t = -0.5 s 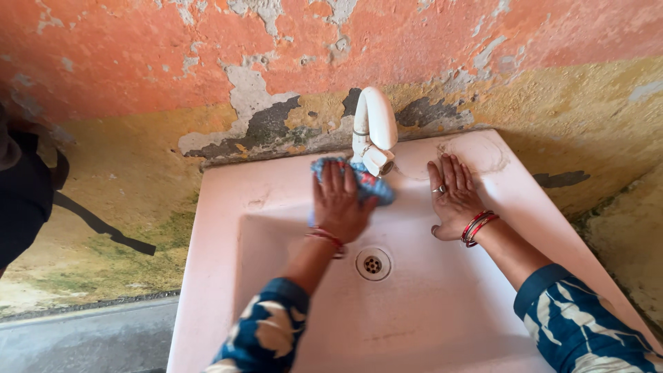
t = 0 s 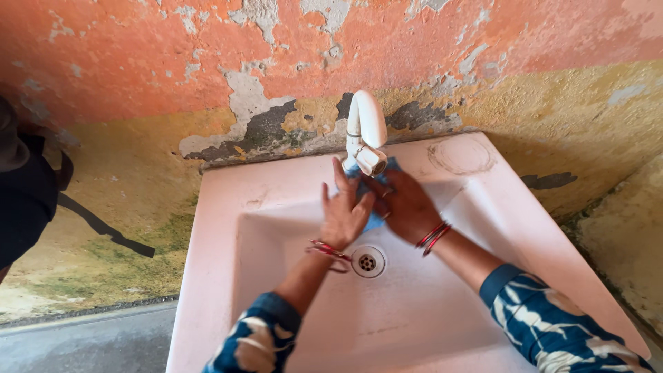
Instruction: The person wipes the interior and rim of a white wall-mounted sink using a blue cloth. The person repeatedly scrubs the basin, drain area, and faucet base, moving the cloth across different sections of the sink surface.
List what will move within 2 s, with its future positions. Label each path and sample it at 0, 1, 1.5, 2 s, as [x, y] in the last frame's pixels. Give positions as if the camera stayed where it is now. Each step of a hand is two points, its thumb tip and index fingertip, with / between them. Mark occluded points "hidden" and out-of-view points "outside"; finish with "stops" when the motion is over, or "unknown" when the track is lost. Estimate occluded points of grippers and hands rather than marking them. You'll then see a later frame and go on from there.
blue cloth: [370, 197] [472, 165] [558, 301] [450, 178]
left hand: [370, 195]/[334, 163] [315, 207]/[301, 198] [309, 207]/[301, 202] [312, 205]/[298, 198]
right hand: [379, 200]/[371, 178] [468, 160]/[493, 139] [546, 312]/[574, 262] [443, 200]/[433, 150]

